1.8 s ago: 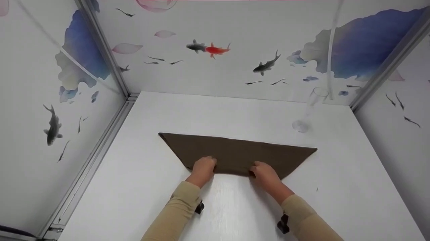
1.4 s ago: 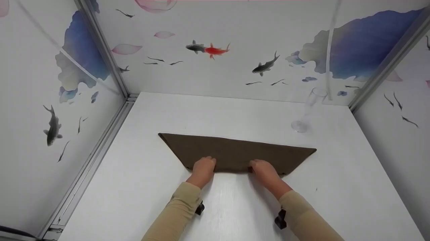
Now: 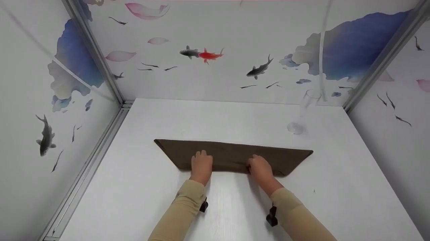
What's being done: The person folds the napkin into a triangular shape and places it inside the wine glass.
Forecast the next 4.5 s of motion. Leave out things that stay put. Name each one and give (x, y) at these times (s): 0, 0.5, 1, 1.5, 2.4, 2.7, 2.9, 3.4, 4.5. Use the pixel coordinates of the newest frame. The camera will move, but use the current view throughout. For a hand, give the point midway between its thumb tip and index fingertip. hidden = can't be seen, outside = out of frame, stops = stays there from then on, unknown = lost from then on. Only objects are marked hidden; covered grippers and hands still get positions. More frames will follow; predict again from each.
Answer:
left hand: (212, 163) (212, 166) (213, 170) (213, 172) (212, 169) (211, 169) (210, 168) (208, 162) (211, 164)
right hand: (253, 167) (254, 169) (255, 174) (255, 177) (256, 168) (255, 167) (255, 167) (256, 167) (263, 169)

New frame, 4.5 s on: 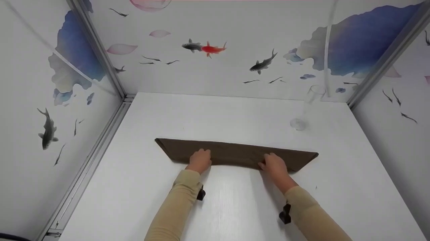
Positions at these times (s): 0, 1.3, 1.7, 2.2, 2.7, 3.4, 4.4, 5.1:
left hand: (213, 160) (214, 164) (213, 162) (208, 160) (205, 157) (205, 157) (206, 161) (208, 161)
right hand: (264, 165) (271, 171) (270, 165) (270, 164) (270, 163) (272, 164) (273, 172) (276, 169)

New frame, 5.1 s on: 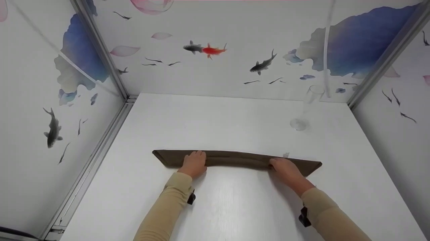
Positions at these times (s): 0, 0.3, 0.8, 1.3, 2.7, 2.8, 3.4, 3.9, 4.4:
left hand: (209, 160) (209, 161) (207, 159) (206, 157) (201, 154) (201, 154) (201, 152) stops
right hand: (276, 168) (274, 165) (273, 162) (272, 160) (275, 161) (274, 160) (274, 158) stops

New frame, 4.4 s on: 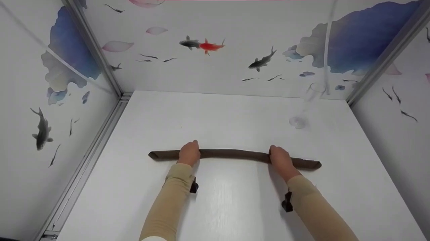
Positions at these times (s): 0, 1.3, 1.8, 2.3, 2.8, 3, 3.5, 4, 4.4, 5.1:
left hand: (201, 149) (207, 151) (207, 150) (207, 151) (207, 150) (208, 150) (224, 150) (236, 151) stops
right hand: (274, 155) (264, 156) (250, 154) (243, 153) stops

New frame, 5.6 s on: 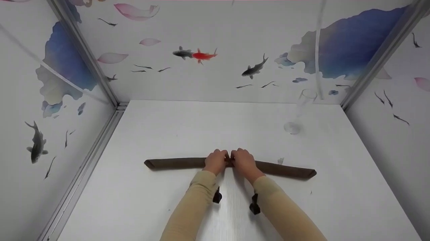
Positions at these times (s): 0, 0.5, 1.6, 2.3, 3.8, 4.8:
brown cloth napkin: (229, 163) (230, 162) (232, 140) (237, 129) (236, 131) (241, 139)
left hand: (231, 160) (231, 160) (234, 141) (239, 129) (236, 116) (241, 129)
right hand: (236, 160) (235, 162) (237, 142) (242, 128) (249, 109) (249, 112)

